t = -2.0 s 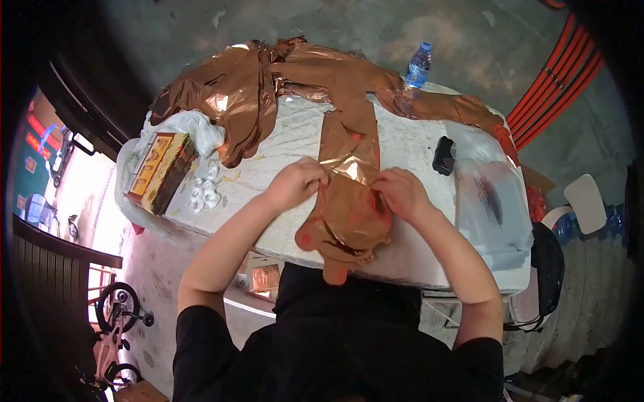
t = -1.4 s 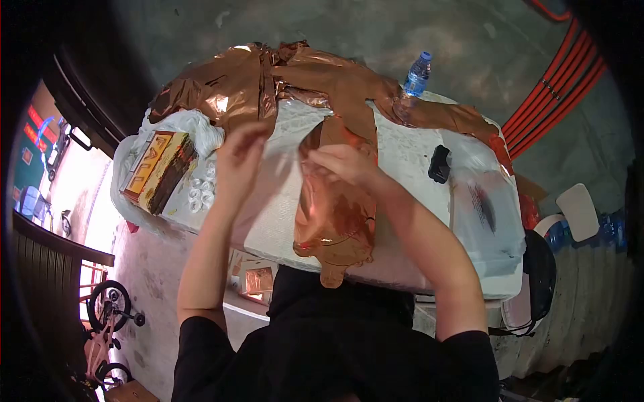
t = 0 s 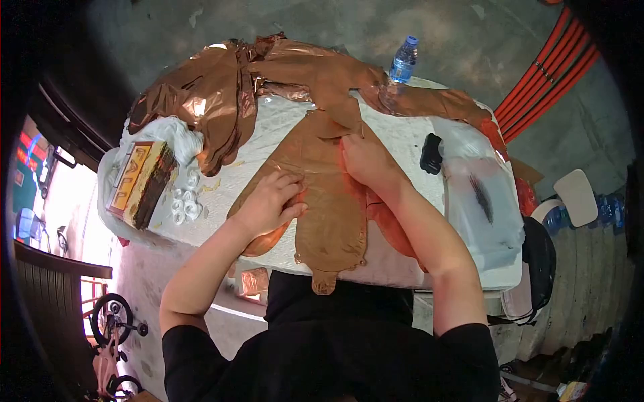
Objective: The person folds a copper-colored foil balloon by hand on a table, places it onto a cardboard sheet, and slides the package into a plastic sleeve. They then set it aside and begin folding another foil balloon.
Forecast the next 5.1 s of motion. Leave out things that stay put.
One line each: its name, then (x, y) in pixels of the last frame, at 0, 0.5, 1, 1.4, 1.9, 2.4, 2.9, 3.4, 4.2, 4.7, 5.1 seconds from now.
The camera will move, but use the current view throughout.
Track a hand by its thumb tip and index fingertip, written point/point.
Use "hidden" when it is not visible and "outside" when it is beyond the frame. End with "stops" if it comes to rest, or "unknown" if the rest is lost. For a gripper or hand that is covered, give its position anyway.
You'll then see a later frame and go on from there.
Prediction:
copper foil balloon: (332, 188) (334, 187) (330, 188) (330, 189) (326, 200) (320, 201) (312, 204) (318, 198) (334, 201) (341, 200) (344, 195)
right hand: (346, 156)/(345, 148) (381, 141)/(384, 126) (361, 184)/(371, 157) (363, 184)/(371, 156) (352, 196)/(360, 163) unknown

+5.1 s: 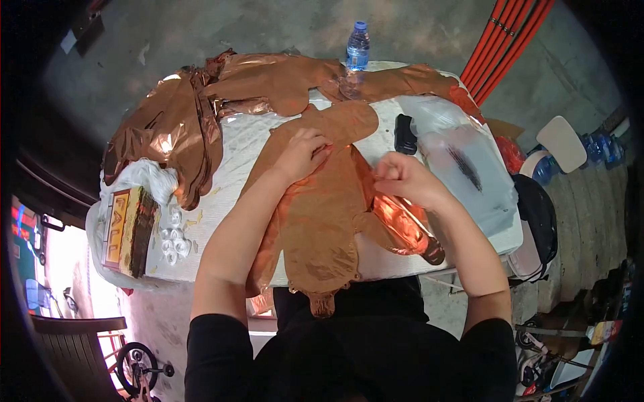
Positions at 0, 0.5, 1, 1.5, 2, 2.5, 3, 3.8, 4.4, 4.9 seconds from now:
copper foil balloon: (324, 198) (311, 201) (311, 207) (310, 212) (311, 219) (298, 208) (307, 205) (289, 216) (309, 211) (308, 212)
left hand: (324, 154)/(329, 143) (316, 153)/(324, 145) (319, 152)/(317, 150) (312, 152)/(315, 146) (312, 153)/(314, 150) (254, 117)/(254, 107) (325, 133)/(327, 123) (248, 238)/(224, 225) (309, 252)/(306, 233) (278, 205)/(276, 175)
right hand: (376, 186)/(383, 181) (275, 213)/(275, 209) (317, 172)/(329, 139) (319, 274)/(309, 232) (318, 200)/(320, 166) (315, 205)/(319, 167) (315, 206)/(318, 168) (314, 206)/(318, 169) (317, 207)/(318, 167) (323, 198)/(316, 167)

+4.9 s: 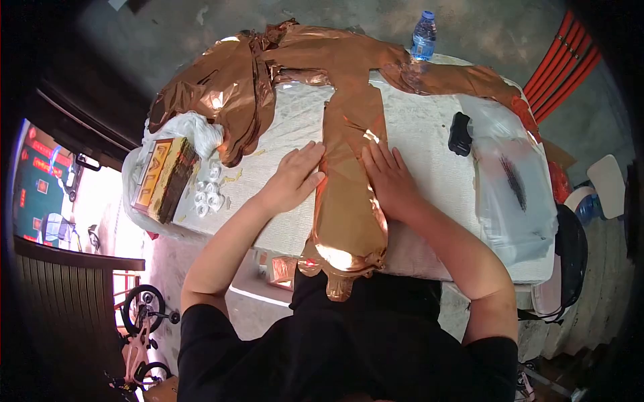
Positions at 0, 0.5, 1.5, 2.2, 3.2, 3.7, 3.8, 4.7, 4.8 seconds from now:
copper foil balloon: (349, 191) (352, 190) (353, 192) (354, 190) (351, 191) (350, 193) (350, 199) (353, 213) (354, 212)
left hand: (320, 177)/(323, 147) (325, 191)/(328, 147) (323, 196)/(339, 141) (334, 171)/(330, 124) (325, 216)/(336, 176) (313, 229)/(332, 204) (304, 243)/(329, 221) (320, 225)/(337, 218) (321, 221)/(336, 214)
right hand: (367, 179)/(366, 147) (366, 183)/(367, 149) (364, 175)/(368, 146) (364, 182)/(355, 155) (366, 180)/(359, 151) (364, 186)/(357, 157) (364, 191)/(357, 161) (378, 211)/(368, 177) (407, 204)/(388, 176)

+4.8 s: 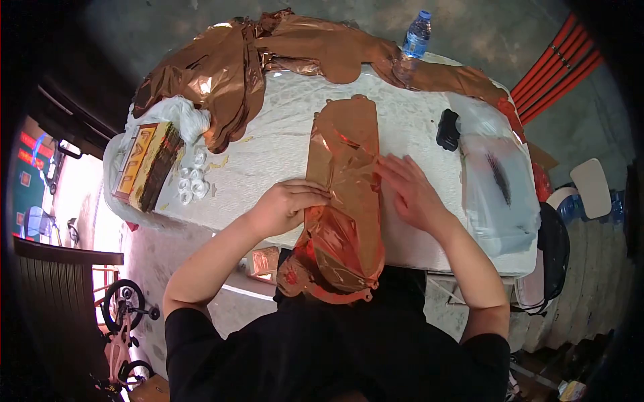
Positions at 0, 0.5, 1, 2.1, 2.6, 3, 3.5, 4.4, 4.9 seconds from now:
copper foil balloon: (344, 201) (345, 190) (344, 144) stops
left hand: (310, 209)/(326, 202) (315, 191)/(322, 188) (323, 165)/(321, 160) (330, 201)/(342, 174) (324, 216)/(336, 178) (297, 206)/(307, 176) (296, 181)/(312, 164) (314, 155)/(309, 131) (314, 158)/(325, 149)
right hand: (396, 194)/(378, 166) (368, 202)/(359, 187) (361, 161)/(359, 162) (366, 156)/(366, 134) (351, 182)/(355, 149) (347, 187)/(355, 149) stops

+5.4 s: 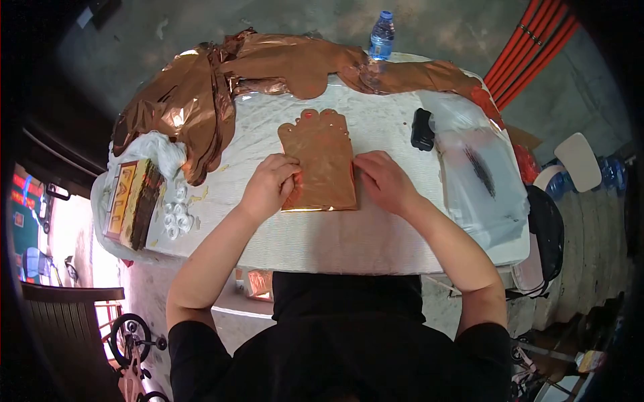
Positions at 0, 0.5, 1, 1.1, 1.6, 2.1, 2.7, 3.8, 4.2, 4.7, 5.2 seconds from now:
copper foil balloon: (319, 164) (320, 163) (317, 163) (318, 163) (318, 164) (317, 169) (320, 198) (315, 200) (312, 200) stops
left hand: (287, 178)/(298, 170) (289, 178)/(298, 170) (299, 186)/(297, 172) (300, 188)/(296, 173) (297, 188)/(297, 171) (288, 155)/(282, 147) (281, 179)/(282, 173) (295, 221)/(306, 196) (293, 223)/(306, 196) (254, 197)/(263, 187) (273, 198)/(276, 191)
right hand: (364, 174)/(357, 159) (359, 180)/(351, 168) (342, 155)/(348, 143) (342, 154)/(350, 140) (340, 147)/(345, 145) (337, 154)/(340, 150) (349, 172)/(347, 167) (326, 190)/(314, 167) (320, 210)/(317, 168) (319, 218)/(317, 170) unknown

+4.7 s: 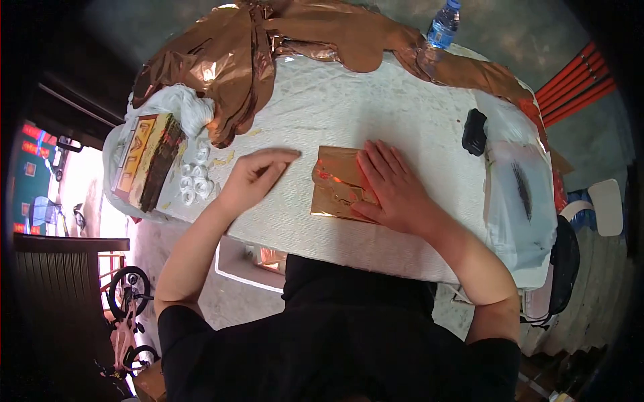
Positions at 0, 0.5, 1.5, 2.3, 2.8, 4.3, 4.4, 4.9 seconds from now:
copper foil balloon: (348, 184) (348, 184) (348, 184) (347, 184) (348, 186) (341, 234) (340, 242) (354, 239)
left hand: (288, 171)/(300, 161) (309, 175)/(314, 168) (320, 172)/(313, 165) (322, 178)/(320, 166) (324, 171)/(324, 163) (307, 268)/(324, 232) (305, 273)/(322, 240) (305, 251)/(322, 236)

